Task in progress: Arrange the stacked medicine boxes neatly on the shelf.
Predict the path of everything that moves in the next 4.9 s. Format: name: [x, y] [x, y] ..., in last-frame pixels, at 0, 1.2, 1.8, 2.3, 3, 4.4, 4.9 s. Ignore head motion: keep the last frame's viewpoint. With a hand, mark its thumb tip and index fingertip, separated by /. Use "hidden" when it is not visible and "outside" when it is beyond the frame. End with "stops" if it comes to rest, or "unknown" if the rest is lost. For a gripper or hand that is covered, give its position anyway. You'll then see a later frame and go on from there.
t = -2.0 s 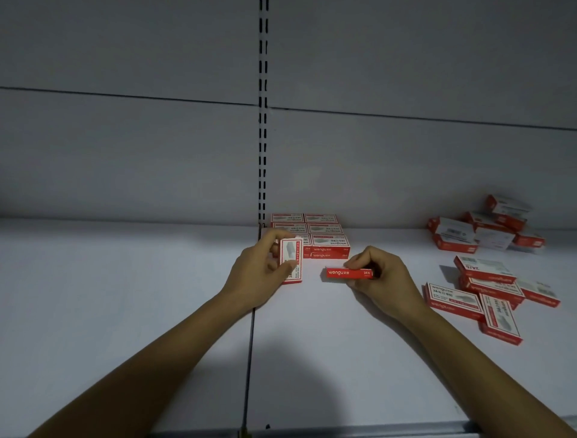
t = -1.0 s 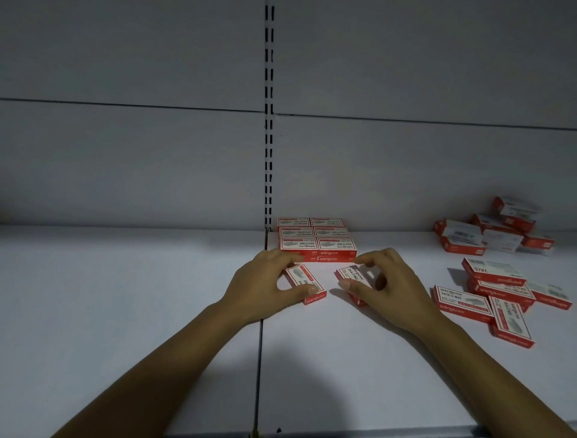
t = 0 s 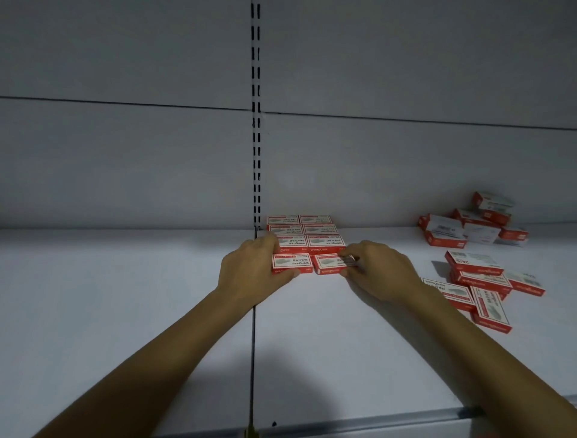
flat red-and-white box: [450, 293] [468, 299] [446, 300] [444, 294] [467, 339] [324, 311] [294, 266]
flat red-and-white box: [490, 309] [503, 316] [502, 309] [494, 306] [504, 336] [363, 263] [328, 258]
left hand: [300, 267]/[284, 244] [485, 308]/[461, 265] [459, 306]/[437, 270] [464, 303]/[431, 267] [466, 344]/[446, 304] [333, 328]/[329, 292] [296, 277]/[291, 253]
right hand: [337, 267]/[337, 253] [487, 284]/[478, 276] [488, 321]/[474, 288] [490, 316]/[483, 286] [500, 365]/[459, 300] [363, 277]/[362, 250] [332, 262]/[330, 245]

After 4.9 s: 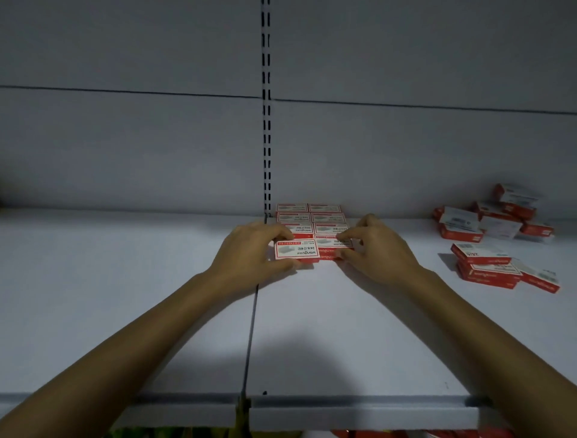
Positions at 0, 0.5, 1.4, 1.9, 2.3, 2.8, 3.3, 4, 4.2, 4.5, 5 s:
flat red-and-white box: [481, 253] [481, 253] [481, 253] [481, 253] [482, 253] [472, 250] [400, 260] [306, 274] [303, 270] [304, 271] [300, 274]
flat red-and-white box: [537, 276] [537, 276] [537, 276] [537, 276] [532, 277] [529, 257] [459, 245] [369, 257] [360, 256] [358, 261] [355, 263]
left hand: [298, 261]/[295, 238] [295, 253]/[295, 234] [415, 272]/[414, 232] [537, 293]/[524, 243] [496, 256]/[477, 228] [476, 256]/[458, 245] [402, 270]/[391, 248] [306, 248]/[311, 265] [306, 244]/[310, 258] [312, 274]/[305, 257] [308, 274]/[304, 258]
right hand: [336, 249]/[336, 233] [342, 246]/[343, 241] [425, 262]/[424, 233] [533, 278]/[532, 240] [536, 283]/[521, 264] [529, 263]/[526, 252] [471, 251]/[455, 233] [374, 245]/[353, 254] [366, 240]/[344, 250] [353, 271]/[349, 264] [345, 258]/[349, 259]

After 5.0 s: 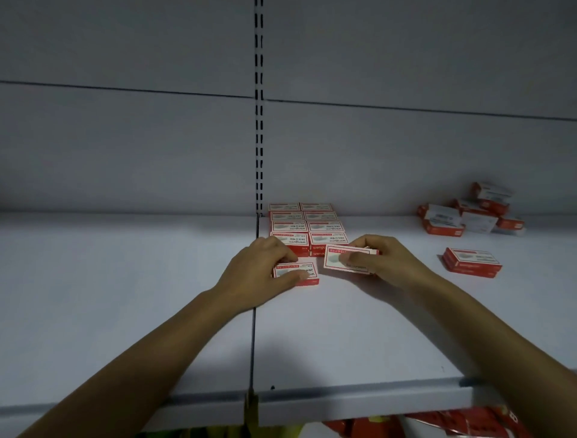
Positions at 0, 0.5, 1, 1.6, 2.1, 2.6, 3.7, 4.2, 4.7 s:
flat red-and-white box: [297, 273] [293, 273] [289, 262] [292, 261] [294, 265] stops
flat red-and-white box: [350, 259] [338, 263] [333, 261] [333, 260] [332, 265] stops
flat red-and-white box: [472, 259] [472, 259] [472, 259] [472, 259] [472, 259] [472, 259] [463, 246] [443, 255] [356, 267]
flat red-and-white box: [472, 270] [472, 270] [472, 270] [472, 270] [472, 270] [472, 270] [491, 273] [446, 287] [395, 262]
left hand: [305, 272]/[300, 256] [303, 275]/[287, 239] [298, 262]/[282, 232] [299, 261]/[286, 232] [302, 259]/[293, 241] [485, 269]/[474, 229] [476, 256]/[458, 236] [457, 266]/[443, 246] [366, 284]/[358, 246]
right hand: [341, 255]/[344, 255] [338, 271]/[348, 250] [334, 267]/[344, 252] [331, 264]/[340, 250] [356, 271]/[366, 247] [489, 263]/[486, 261] [489, 278]/[479, 265] [442, 260]/[438, 253] [392, 274]/[382, 249]

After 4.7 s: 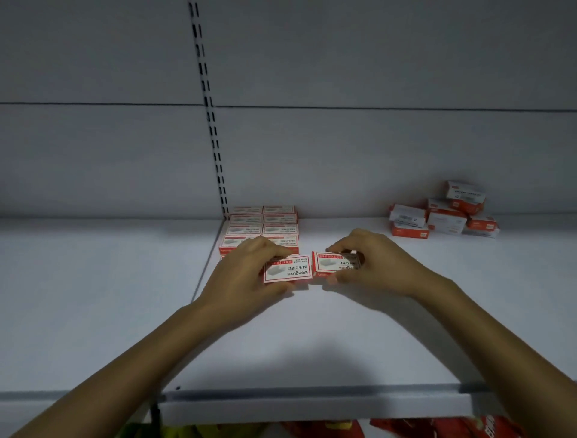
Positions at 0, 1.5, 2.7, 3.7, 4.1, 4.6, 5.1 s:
flat red-and-white box: [288, 269] [237, 255] stops
flat red-and-white box: [333, 264] [279, 256] stops
small white box with red sides: [408, 216] [408, 216] [411, 218] [378, 240] [371, 245] [361, 243] [360, 241]
small white box with red sides: [465, 192] [465, 192] [458, 190] [413, 206] [407, 232] [401, 248] [397, 260]
left hand: [296, 286]/[294, 248] [244, 264]/[243, 243] [418, 232]/[412, 206] [385, 232]/[376, 222] [389, 255]/[372, 226] [374, 253]/[358, 221] [372, 248]/[353, 219]
right hand: [327, 276]/[322, 251] [267, 269]/[282, 234] [475, 207]/[469, 190] [436, 196]/[433, 191] [428, 224]/[420, 218] [413, 256]/[410, 234] [413, 251]/[402, 244]

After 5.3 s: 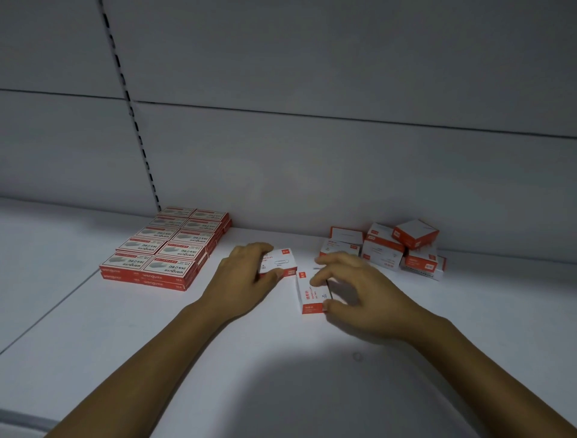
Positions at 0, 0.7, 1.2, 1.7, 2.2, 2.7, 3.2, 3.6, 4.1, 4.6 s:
small white box with red sides: [278, 262] [272, 231] stops
small white box with red sides: [313, 290] [301, 289] [295, 244] [303, 233] stops
small white box with red sides: [339, 250] [339, 250] [342, 253] [345, 256] [348, 260] [349, 275] [354, 270] [345, 274] [323, 268] [318, 269]
small white box with red sides: [416, 234] [416, 234] [416, 234] [416, 234] [416, 234] [408, 236] [401, 244] [382, 268] [372, 280] [351, 298]
left hand: [281, 267]/[272, 242] [280, 249]/[279, 230] [273, 247]/[277, 226] [275, 254]/[279, 229] [362, 275]/[357, 236] [352, 280]/[360, 257] [360, 280]/[358, 254] [360, 285]/[357, 243] [331, 277]/[328, 242] [326, 270]/[323, 250]
right hand: [315, 299]/[308, 282] [291, 296]/[294, 272] [313, 268]/[310, 257] [305, 249]/[310, 247] [381, 279]/[383, 278] [407, 243]/[408, 227] [419, 219]/[393, 233] [393, 242]/[372, 254] [371, 272]/[377, 258] [348, 302]/[334, 277]

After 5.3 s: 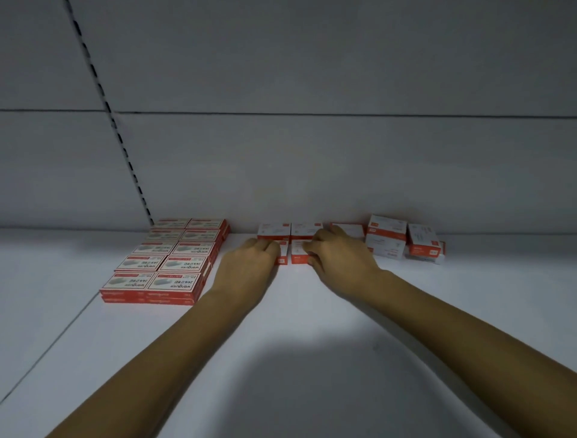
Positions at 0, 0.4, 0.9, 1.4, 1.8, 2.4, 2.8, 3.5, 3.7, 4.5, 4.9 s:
small white box with red sides: [385, 247] [385, 247] [385, 247] [385, 247] [385, 247] [397, 253] [405, 256] [298, 288] [290, 291] [285, 281] [280, 285]
small white box with red sides: [424, 240] [424, 240] [424, 240] [424, 240] [423, 241] [421, 243] [426, 232] [374, 244] [350, 252] [326, 284] [330, 289]
left hand: [265, 273]/[270, 260] [272, 263]/[275, 244] [274, 260]/[277, 241] [315, 262]/[316, 247] [399, 266]/[399, 238] [393, 262]/[397, 239] [411, 256]/[400, 252] [301, 290]/[293, 281] [300, 309]/[294, 277] [285, 274]/[290, 254] [285, 275]/[282, 252]
right hand: [307, 252]/[304, 244] [310, 258]/[306, 246] [311, 255]/[310, 242] [357, 251]/[350, 237] [402, 262]/[397, 237] [416, 252]/[411, 228] [425, 236]/[418, 220] [372, 241]/[369, 239] [346, 254]/[338, 242] [322, 305]/[316, 263] [332, 301]/[325, 268]

